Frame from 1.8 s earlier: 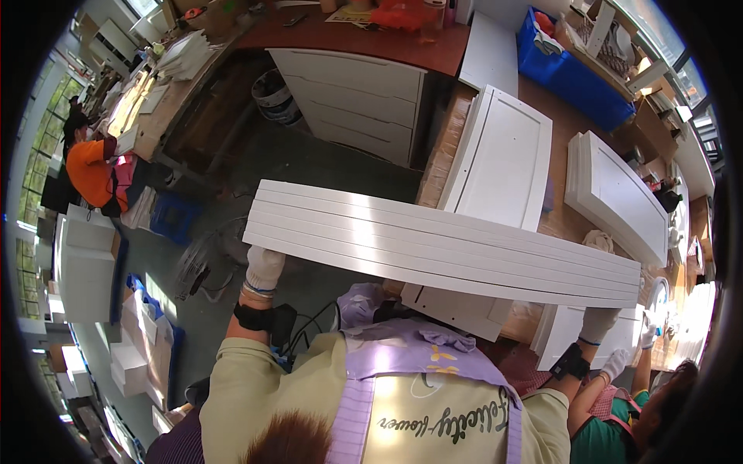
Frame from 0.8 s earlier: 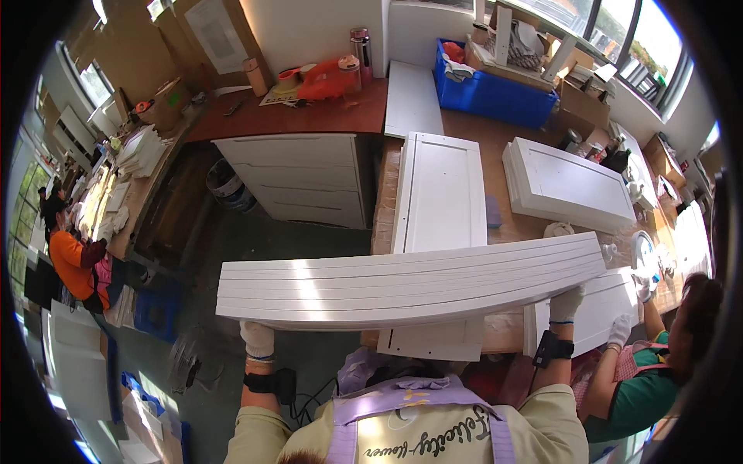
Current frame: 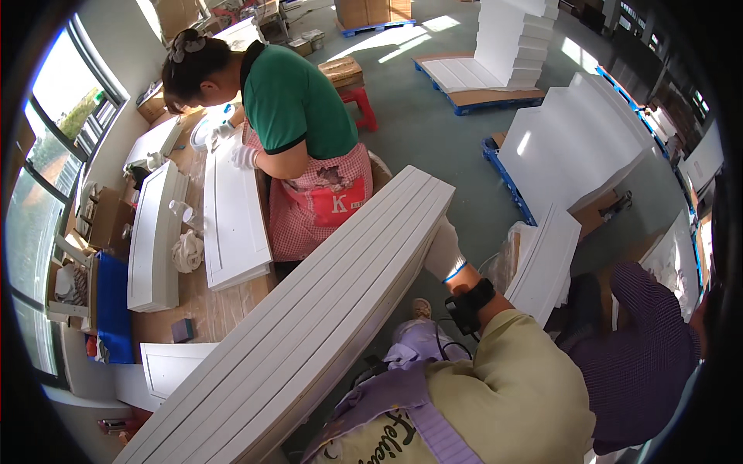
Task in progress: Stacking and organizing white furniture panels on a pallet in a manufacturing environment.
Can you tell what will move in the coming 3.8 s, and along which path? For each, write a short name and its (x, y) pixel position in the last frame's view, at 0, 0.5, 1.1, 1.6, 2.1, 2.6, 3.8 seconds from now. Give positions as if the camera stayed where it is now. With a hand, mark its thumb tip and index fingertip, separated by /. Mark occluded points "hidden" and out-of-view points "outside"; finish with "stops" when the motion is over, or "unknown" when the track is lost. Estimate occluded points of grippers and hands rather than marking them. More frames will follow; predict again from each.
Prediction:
bundle of white furniture panels: (308, 325) (447, 203) (489, 128) (487, 87) (469, 56) (442, 27) (407, 0)
left hand: (167, 447)/(151, 444) (210, 218)/(195, 206) (378, 68)/(376, 78) (407, 48)/(406, 59) (400, 31)/(401, 45) (389, 10)/(390, 20) outside
right hand: (430, 219)/(417, 211) (566, 227)/(558, 217) (611, 235)/(604, 226) (598, 146)/(589, 145) (559, 82)/(551, 85) (522, 43)/(517, 48) (457, 10)/(454, 18)

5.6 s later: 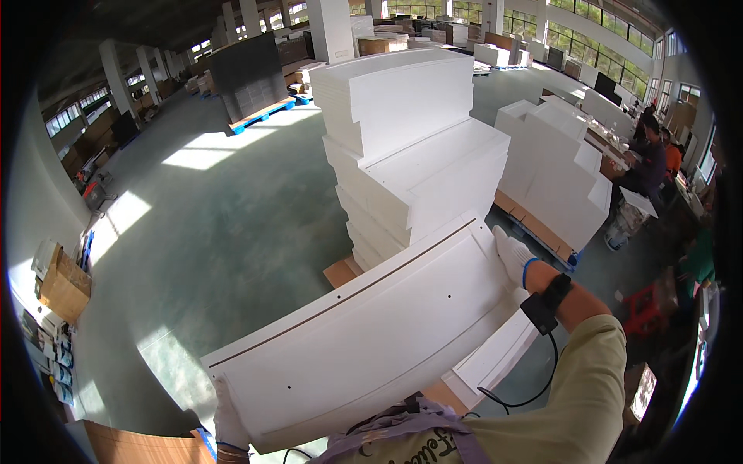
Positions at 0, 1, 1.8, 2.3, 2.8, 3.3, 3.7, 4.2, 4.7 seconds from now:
bundle of white furniture panels: (374, 336) (394, 209) (430, 188) (431, 199) (439, 181) (454, 151) (455, 153) stops
left hand: (214, 380)/(242, 376) (263, 213)/(282, 234) (306, 199)/(323, 222) (300, 216)/(317, 241) (318, 209)/(329, 216) (377, 181)/(386, 187) (389, 187)/(390, 187) (397, 170)/(394, 190) (402, 168)/(399, 194)
right hand: (499, 227)/(497, 246) (509, 159)/(503, 178) (503, 149)/(509, 168) (519, 184)/(509, 200) (521, 173)/(511, 183) (518, 131)/(513, 141) (514, 132)/(509, 143) (509, 133)/(506, 148) (517, 136)/(515, 150)

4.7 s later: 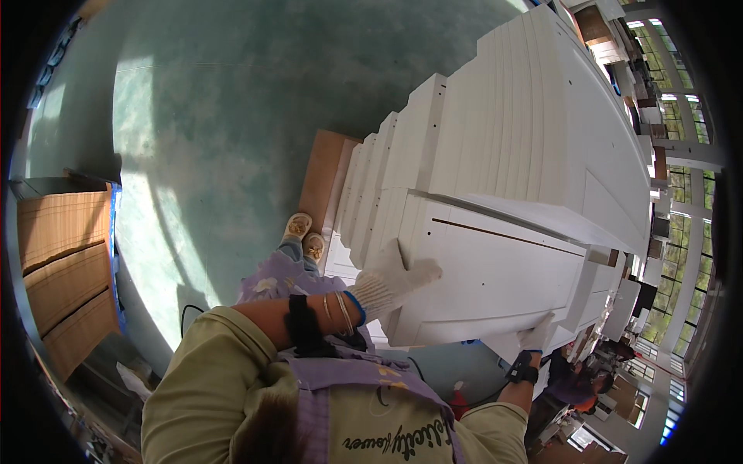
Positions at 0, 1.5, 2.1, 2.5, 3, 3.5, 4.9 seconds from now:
bundle of white furniture panels: (505, 276) (507, 269) (500, 277) (497, 272) (501, 253) (500, 242) (489, 224)
left hand: (437, 271)/(409, 259) (439, 268)/(397, 239) (422, 275)/(390, 237) (404, 252)/(384, 237) (407, 232)/(393, 236) (398, 220)/(381, 223) (359, 182)/(341, 188)
right hand: (554, 313)/(541, 305) (524, 313)/(489, 307) (510, 312)/(485, 302) (530, 306)/(516, 293) (513, 297)/(503, 288) (523, 291)/(513, 284) (513, 288)/(507, 290)

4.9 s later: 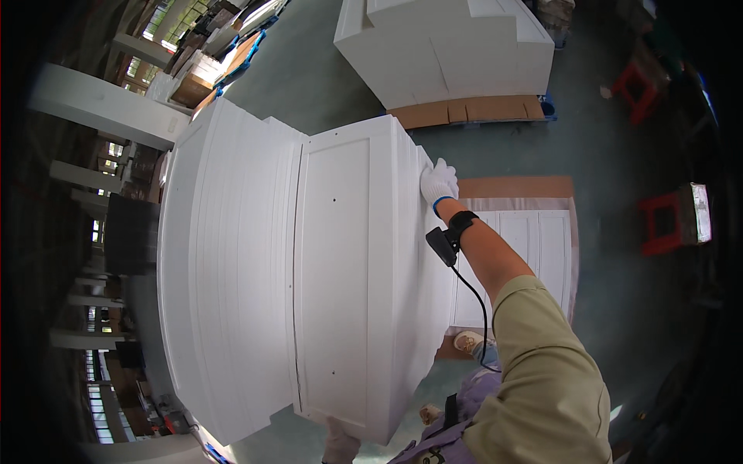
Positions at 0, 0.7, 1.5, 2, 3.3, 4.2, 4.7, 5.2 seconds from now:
bundle of white furniture panels: (342, 284) (347, 282) (356, 290) (347, 353) (346, 330) (344, 331) (344, 336) (343, 338)
left hand: (322, 416)/(346, 406) (332, 413)/(355, 403) (340, 408)/(356, 392) (376, 429)/(335, 416) (361, 380)/(341, 377) (355, 389)/(329, 385) (354, 392)/(324, 388) (351, 398)/(319, 393)
right hand: (432, 164)/(442, 163) (420, 129)/(427, 123) (420, 188)/(420, 178) (363, 278)/(356, 253) (371, 243)/(359, 221) (374, 243)/(364, 220) (371, 255)/(361, 230) (374, 253)/(362, 232)

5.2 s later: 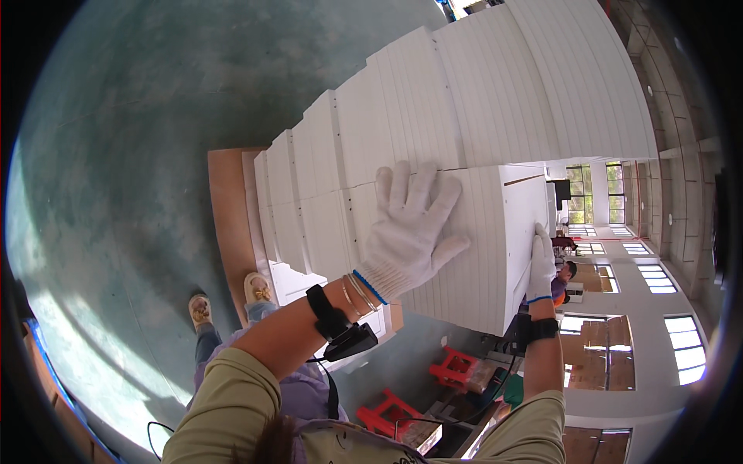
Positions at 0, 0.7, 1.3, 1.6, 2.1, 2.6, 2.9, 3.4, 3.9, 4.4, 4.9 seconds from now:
bundle of white furniture panels: (522, 229) (522, 232) (526, 235) (521, 237) (529, 233) (534, 223) (535, 238) (532, 236) (536, 236) (538, 238) (537, 231)
left hand: (459, 243)/(455, 185) (461, 244)/(457, 187) (448, 230)/(462, 189) (441, 227)/(459, 187) (438, 187)/(451, 160) (445, 166)/(457, 151) (444, 165)/(456, 155) (446, 164)/(450, 155) (448, 163)/(453, 155) (451, 169)/(453, 159) (447, 170)/(447, 160)
right hand: (538, 240)/(537, 226) (537, 240)/(536, 228) (536, 237)/(538, 226) (533, 238)/(534, 228) (536, 248)/(535, 240) (462, 323)/(461, 307) (450, 325)/(461, 311) (455, 322)/(461, 309) (463, 322)/(460, 311) (480, 336)/(459, 317) (499, 312)/(462, 312)

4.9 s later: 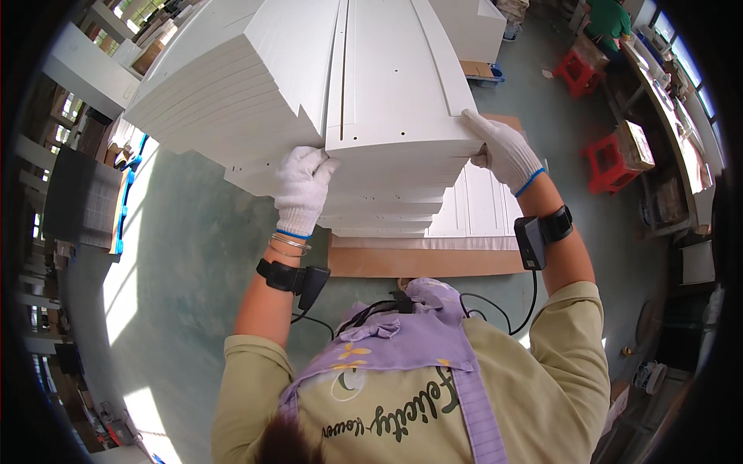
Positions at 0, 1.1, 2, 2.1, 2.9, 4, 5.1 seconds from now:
left hand: (333, 163)/(326, 161) (349, 161)/(340, 157) (351, 160)/(341, 157) (350, 161)/(340, 159) (349, 182)/(337, 165) (339, 170)/(331, 164) (338, 154)/(333, 156)
right hand: (473, 113)/(469, 139) (494, 113)/(481, 122) (479, 88)/(469, 104) (478, 87)/(469, 105) (480, 85)/(470, 96) (485, 88)/(480, 106) (477, 145)/(479, 144)

